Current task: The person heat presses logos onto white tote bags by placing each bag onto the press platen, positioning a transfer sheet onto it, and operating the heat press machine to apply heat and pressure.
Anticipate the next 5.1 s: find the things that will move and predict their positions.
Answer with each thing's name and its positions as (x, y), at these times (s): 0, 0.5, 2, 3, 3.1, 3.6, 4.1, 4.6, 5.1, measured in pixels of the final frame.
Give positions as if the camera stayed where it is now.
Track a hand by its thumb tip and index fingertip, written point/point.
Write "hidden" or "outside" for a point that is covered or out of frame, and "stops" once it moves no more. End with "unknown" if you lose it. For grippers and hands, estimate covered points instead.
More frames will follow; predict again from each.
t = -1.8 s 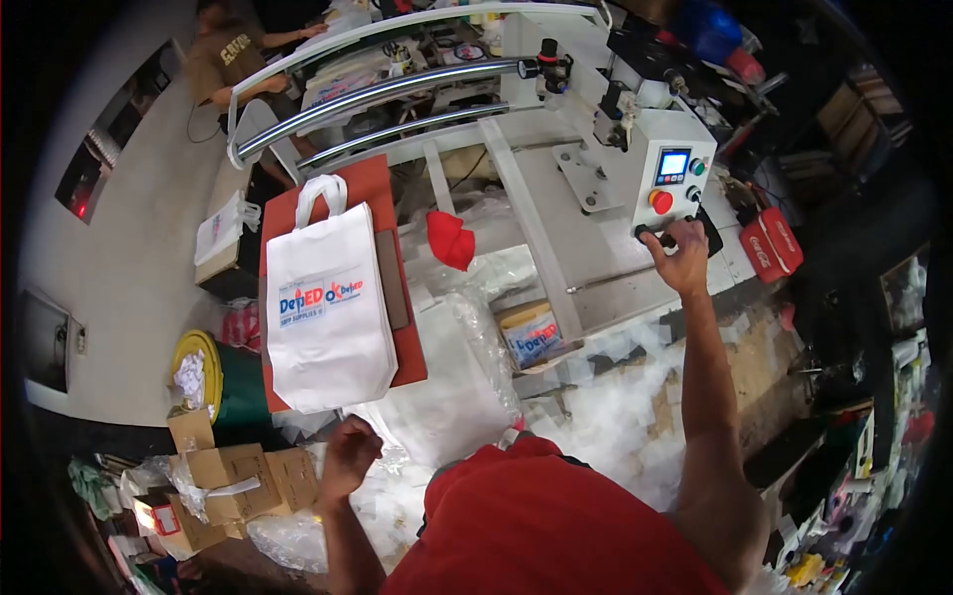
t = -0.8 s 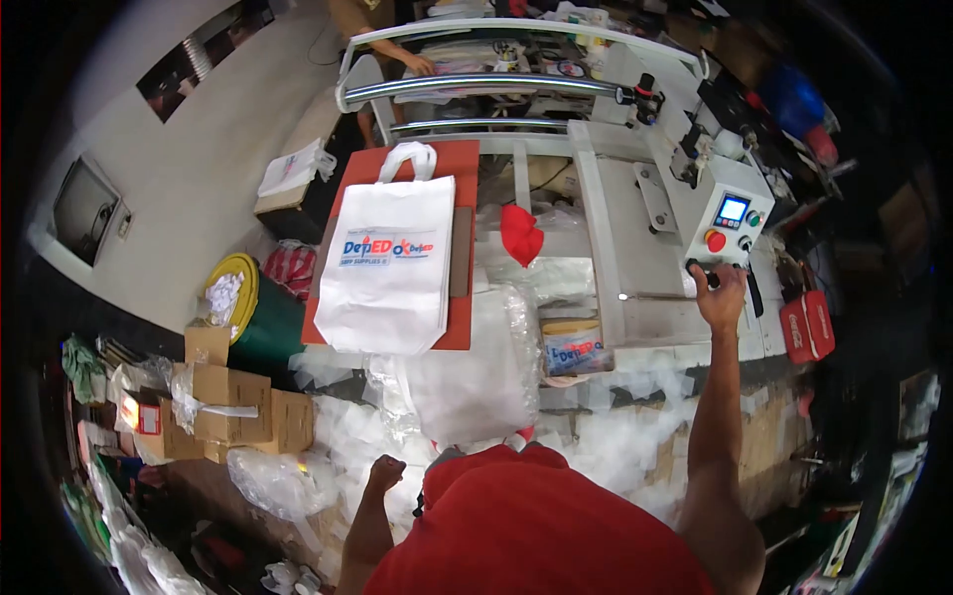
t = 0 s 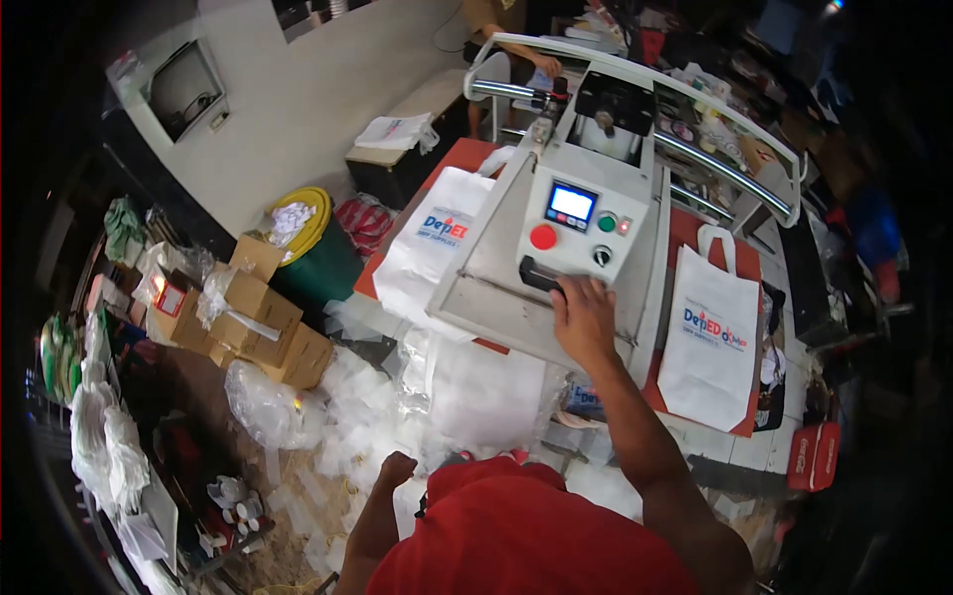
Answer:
white sliding heat press head: (578, 223) (478, 195) (466, 206) stops
white tote bag: (484, 390) (484, 390) (484, 390) (486, 379) (492, 380) (588, 424) (776, 294) (709, 340) (706, 341)
translucent logo transfer sheet: (715, 326) (715, 326) (675, 402) hidden hidden hidden hidden hidden hidden
left hand: (414, 459)/(409, 463) (404, 514)/(403, 516) (459, 473)/(452, 476) (419, 381)/(415, 387) (424, 412)/(419, 413) (512, 361)/(496, 320) (734, 269)/(747, 245) (682, 328)/(684, 308) (580, 406)/(581, 391)
right hand: (556, 291)/(561, 278) (454, 262)/(451, 237) (697, 453)/(693, 446) (526, 392)/(540, 395) (535, 394)/(542, 397) (666, 376)/(676, 348) (820, 323)/(823, 310) (752, 363)/(754, 352) (718, 441)/(720, 443)

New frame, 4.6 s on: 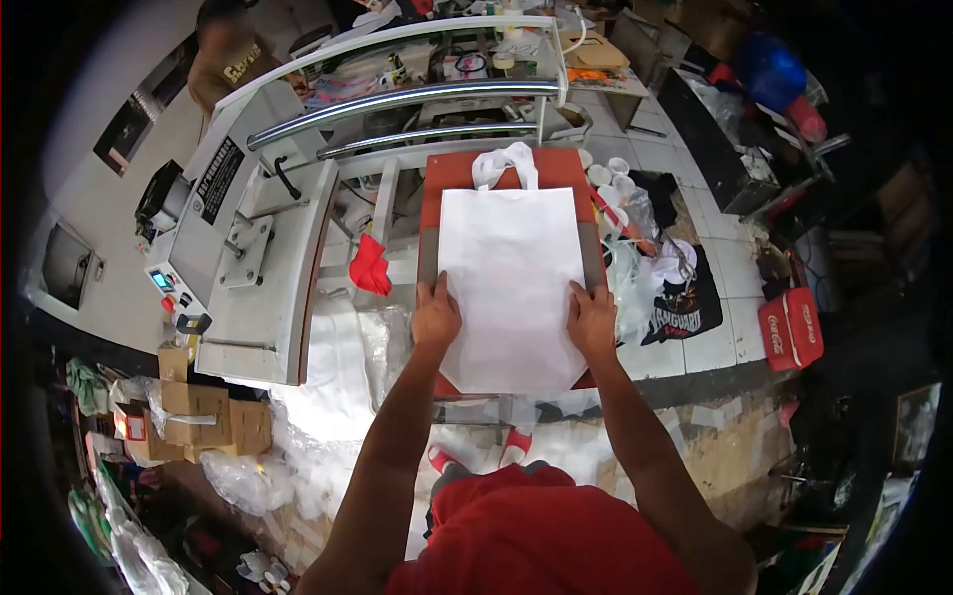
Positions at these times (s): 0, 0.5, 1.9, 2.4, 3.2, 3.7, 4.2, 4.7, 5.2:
translucent logo transfer sheet: hidden hidden (436, 417) (523, 323) (509, 271) stops
left hand: (449, 293)/(444, 270) (379, 410)/(373, 396) (416, 445)/(411, 429) (458, 299)/(457, 287) (460, 295)/(452, 271) (463, 311)/(459, 289) (463, 310)/(459, 289) (272, 347)/(263, 334) (195, 331)/(191, 324)
right hand: (574, 295)/(574, 280) (615, 381)/(621, 381) (458, 416)/(458, 415) (629, 316)/(639, 303) (547, 308)/(554, 283) (549, 310)/(555, 285) (547, 310)/(555, 285) (580, 326)/(588, 319) (577, 334)/(583, 327)

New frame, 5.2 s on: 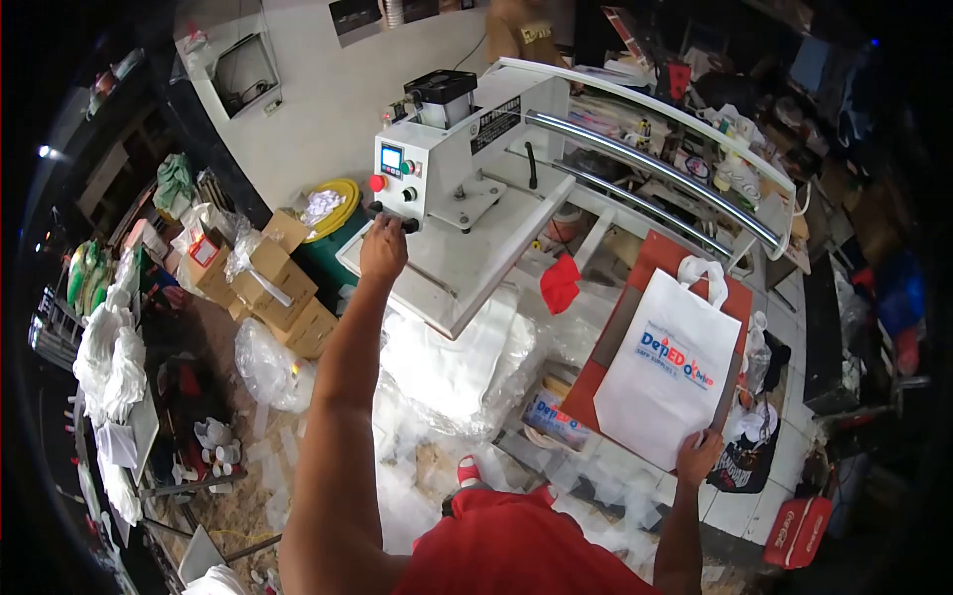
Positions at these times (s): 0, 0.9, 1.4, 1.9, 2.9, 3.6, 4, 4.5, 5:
white sliding heat press head: (454, 193) (455, 193) (456, 195) (460, 198) (661, 301) (691, 327) (687, 318) (676, 325) (676, 325)
translucent logo transfer sheet: hidden hidden hidden hidden (444, 235) (444, 235) (439, 232) (352, 253) hidden
left hand: (401, 227)/(399, 218) (400, 223)/(401, 219) (401, 224)/(403, 220) (407, 231)/(410, 222) (662, 390)/(669, 375) (470, 337)/(472, 329) (466, 259)/(463, 250) (331, 274)/(327, 284) (290, 420)/(284, 422)
right hand: (700, 432)/(707, 429) (700, 432)/(707, 429) (700, 432)/(707, 430) (700, 434)/(710, 430) (704, 431)/(712, 430) (674, 378)/(685, 387) (679, 374)/(685, 389) (511, 354)/(527, 353) (472, 375)/(498, 381)

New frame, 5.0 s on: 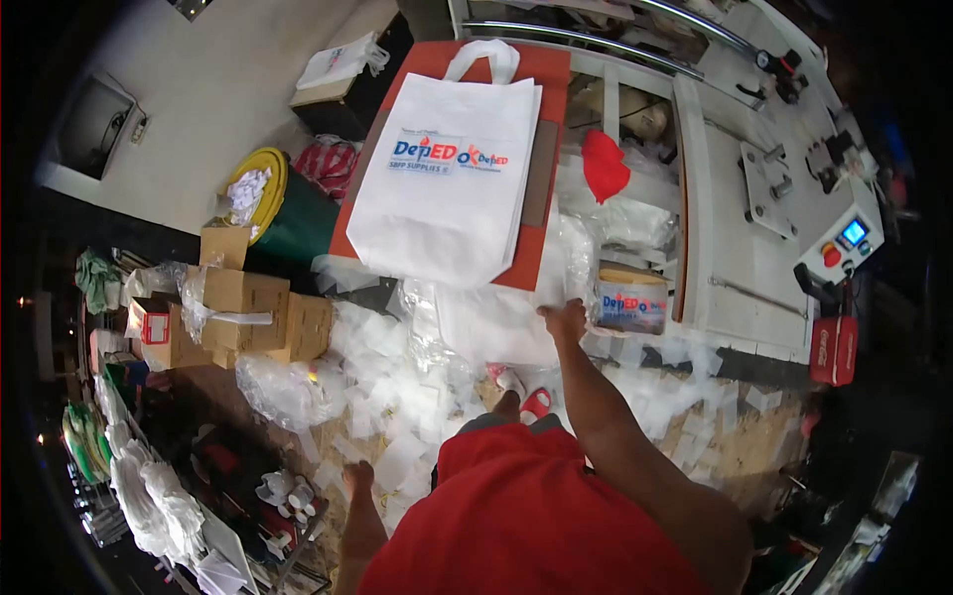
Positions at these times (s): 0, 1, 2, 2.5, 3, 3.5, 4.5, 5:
white tote bag: (499, 315) hidden (449, 174) stops
translucent logo transfer sheet: hidden hidden hidden hidden hidden (635, 323) (434, 157) (446, 162)

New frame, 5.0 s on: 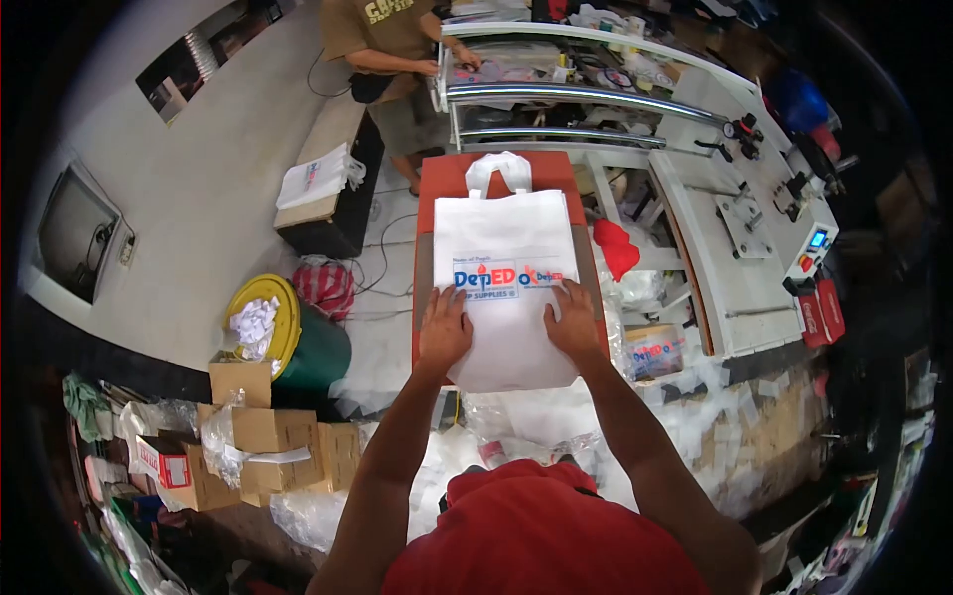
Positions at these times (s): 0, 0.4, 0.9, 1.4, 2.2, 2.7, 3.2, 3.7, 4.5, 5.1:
white sliding heat press head: (752, 238) (752, 238) (752, 238) (752, 238) (753, 236) (748, 230) (659, 234) (549, 222) (530, 222) (530, 222)
left hand: (463, 312)/(461, 289) (464, 313)/(461, 289) (423, 312)/(415, 288) (414, 498)/(408, 492) (476, 483)/(474, 480) (489, 500)/(486, 502) (508, 499)/(504, 498) (517, 531)/(515, 529) (584, 491)/(576, 496) (598, 322)/(582, 327)
right hand: (550, 303)/(557, 284) (550, 304)/(556, 283) (581, 293)/(588, 278) (795, 295)/(804, 294) (789, 283)/(799, 291) (780, 287)/(793, 297) (705, 303)/(709, 293) (607, 323)/(599, 297) (775, 267)/(773, 263) (763, 305)/(760, 301)

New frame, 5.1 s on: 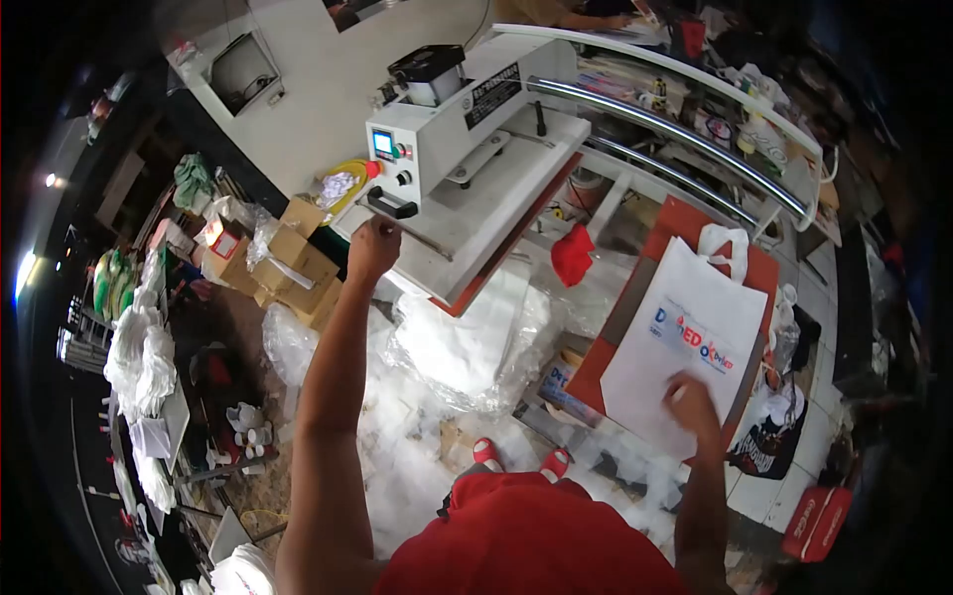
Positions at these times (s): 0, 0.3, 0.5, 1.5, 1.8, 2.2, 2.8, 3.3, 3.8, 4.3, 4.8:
white sliding heat press head: (454, 171) (456, 167) (456, 168) (451, 192) stops
white tote bag: (465, 335) (465, 335) (465, 335) (479, 335) (479, 390) (764, 217) (686, 352) stops
translucent logo transfer sheet: (677, 372) (524, 467) hidden hidden hidden hidden hidden hidden hidden hidden hidden
translucent logo transfer sheet: hidden hidden hidden hidden hidden hidden hidden hidden hidden (535, 423) (689, 346)
left hand: (398, 225)/(389, 224) (406, 210)/(401, 195) (400, 206)/(385, 192) (382, 463)/(379, 460) (413, 361)/(407, 337) (602, 212)/(575, 139) (627, 361)/(637, 338) (511, 418)/(515, 400) (385, 513)/(382, 512) (435, 451)/(436, 448) (556, 360)/(558, 352)
right hand: (669, 394)/(670, 386) (637, 436)/(645, 425) (641, 441)/(647, 438) (506, 357)/(517, 356) (534, 390)/(560, 369) (894, 410)/(919, 393) (722, 417)/(730, 406) (677, 475)/(677, 478) (622, 406)/(632, 401) (553, 433)/(554, 426) (740, 363)/(742, 358)

